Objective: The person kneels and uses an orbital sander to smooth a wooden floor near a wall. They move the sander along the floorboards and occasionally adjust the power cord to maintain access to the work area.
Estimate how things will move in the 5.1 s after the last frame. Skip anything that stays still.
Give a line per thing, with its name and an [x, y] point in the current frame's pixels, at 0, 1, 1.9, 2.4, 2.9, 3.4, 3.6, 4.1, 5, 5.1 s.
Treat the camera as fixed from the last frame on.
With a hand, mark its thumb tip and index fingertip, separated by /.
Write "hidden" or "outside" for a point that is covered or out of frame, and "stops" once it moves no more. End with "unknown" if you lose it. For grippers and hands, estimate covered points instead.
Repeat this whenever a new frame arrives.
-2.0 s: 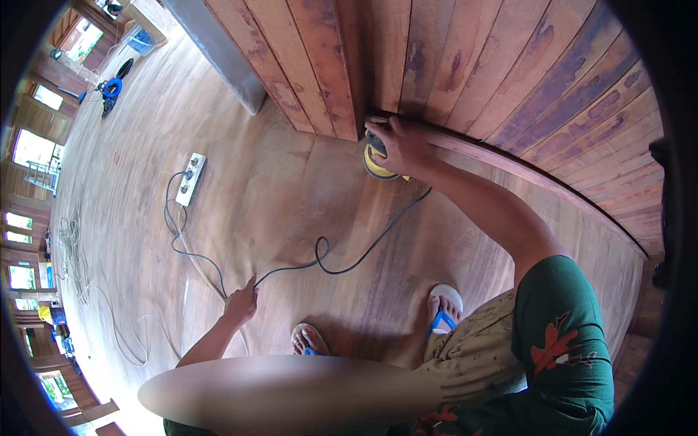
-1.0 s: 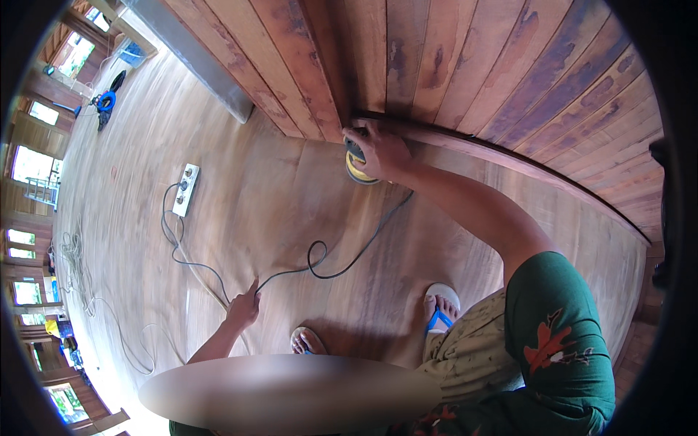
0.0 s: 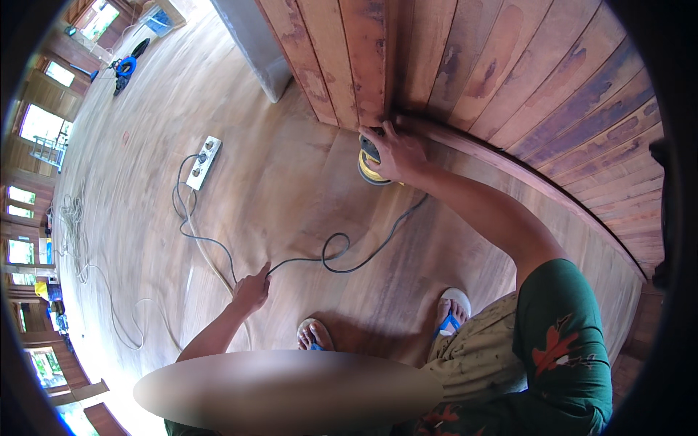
yellow and black orbital sander: [373, 159] [334, 145] [317, 142] [323, 146] [331, 148] [344, 151] [343, 150] [339, 153] [340, 144] [339, 144]
black power cord: [324, 258] [310, 256] [266, 250] [250, 257] [270, 237] stops
white three-socket power strip: [203, 162] [203, 162] [203, 162] [197, 192] [193, 197] stops
white extension cable: [222, 279] [222, 279] [222, 279] [194, 303] [202, 302] stops
left hand: [270, 278]/[268, 262] [267, 278]/[267, 263] [235, 285]/[234, 271] [207, 310]/[206, 309] [204, 247]/[198, 255] unknown
right hand: [371, 164]/[365, 128] [330, 145]/[321, 115] [311, 138]/[304, 109] [318, 144]/[312, 114] [331, 147]/[323, 115] [348, 154]/[353, 120] [346, 156]/[354, 121] [342, 159]/[357, 125] [342, 148]/[358, 114] [342, 148]/[357, 113]

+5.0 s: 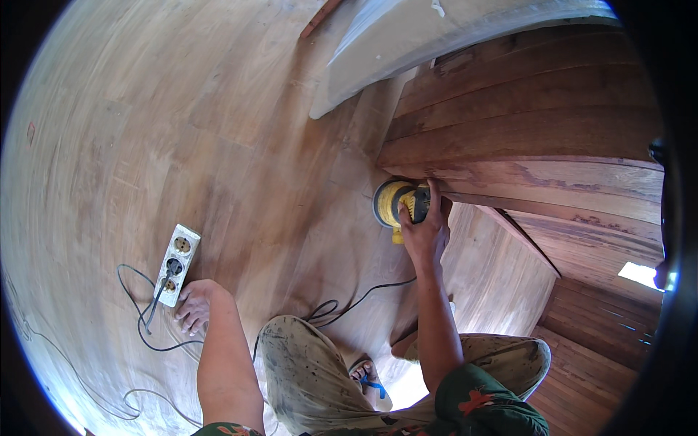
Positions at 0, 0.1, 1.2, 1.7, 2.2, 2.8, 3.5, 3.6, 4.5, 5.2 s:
yellow and black orbital sander: [402, 204] [402, 203] [393, 201] [388, 198] [385, 195] [368, 195] [334, 215] [329, 222] [346, 172] [334, 191]
right hand: [403, 209]/[433, 178] [403, 208]/[433, 177] [395, 206]/[422, 174] [391, 203]/[416, 170] [387, 202]/[413, 166] [369, 201]/[391, 162] [331, 230]/[340, 190] [327, 240]/[333, 201] [343, 178]/[360, 135] [333, 203]/[347, 159]

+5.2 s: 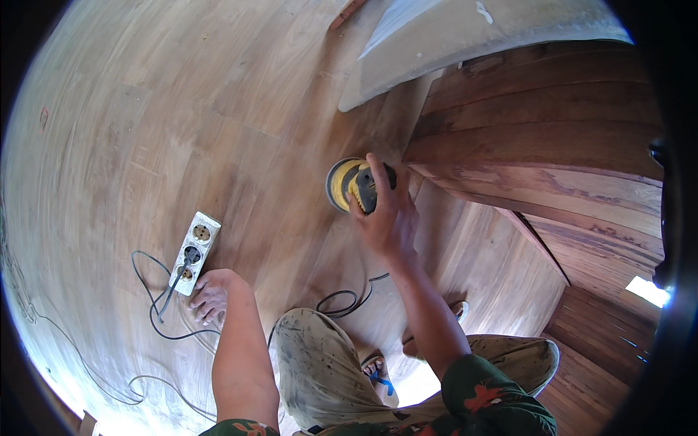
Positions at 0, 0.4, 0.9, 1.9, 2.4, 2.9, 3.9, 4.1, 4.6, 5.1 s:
yellow and black orbital sander: [358, 185] [376, 150] [391, 122] [388, 127] [381, 161] [398, 188] [435, 208] [438, 211] [432, 207] [426, 203]
right hand: [355, 198]/[372, 154] [375, 151]/[399, 114] [392, 115]/[421, 84] [388, 121]/[419, 92] [382, 165]/[406, 128] [399, 192]/[426, 158] [436, 213]/[466, 186] [440, 215]/[469, 191] [433, 212]/[463, 185] [427, 207]/[459, 180]

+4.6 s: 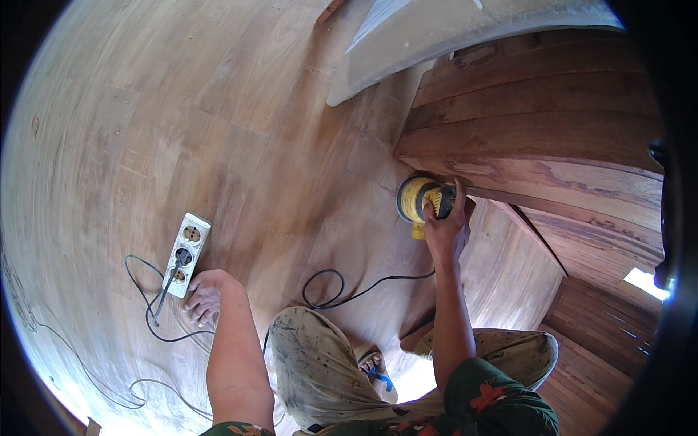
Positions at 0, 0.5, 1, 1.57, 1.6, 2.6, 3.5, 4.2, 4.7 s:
yellow and black orbital sander: [426, 201] [420, 197] [433, 204] [430, 210] [430, 209] [414, 207] [423, 215] [394, 195] [410, 201]
right hand: [427, 205]/[458, 178] [422, 201]/[454, 173] [434, 208]/[466, 182] [433, 215]/[462, 192] [432, 213]/[462, 190] [412, 215]/[442, 182] [424, 223]/[452, 191] [396, 206]/[421, 167] [410, 210]/[435, 173]

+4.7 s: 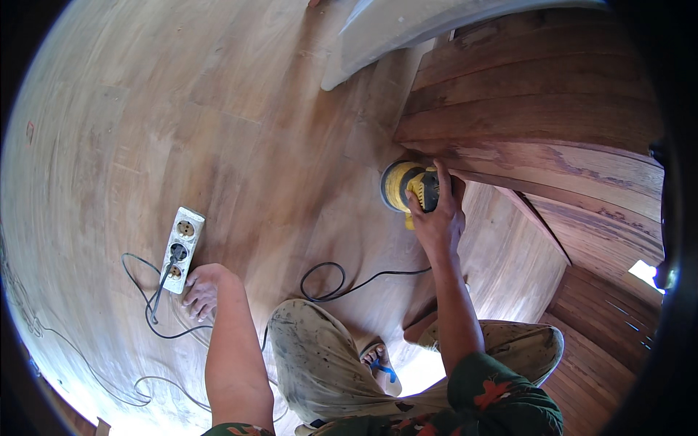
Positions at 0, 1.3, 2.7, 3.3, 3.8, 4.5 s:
yellow and black orbital sander: [411, 187] [398, 180] [398, 203] [447, 219] [466, 208] [473, 216]
right hand: [412, 196]/[437, 158] [401, 192]/[425, 151] [390, 219]/[410, 181] [444, 229]/[456, 199] [464, 210]/[477, 184] [468, 221]/[481, 196]

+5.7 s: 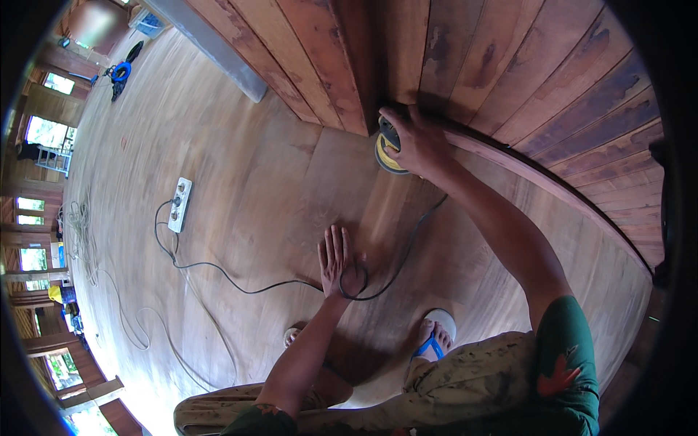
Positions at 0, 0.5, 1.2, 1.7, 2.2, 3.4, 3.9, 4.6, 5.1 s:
yellow and black orbital sander: [389, 145] [373, 166] [379, 145] [382, 138] [384, 139] [379, 146] [379, 149] [380, 152] [372, 160]
left hand: [362, 255]/[343, 229] [365, 276]/[348, 251] unknown
right hand: [392, 150]/[385, 110] [378, 175]/[363, 136] [381, 154]/[374, 113] [384, 144]/[381, 102] [382, 146]/[385, 103] [379, 153]/[380, 110] [377, 157]/[378, 111] [381, 160]/[375, 113] [374, 171]/[364, 126]

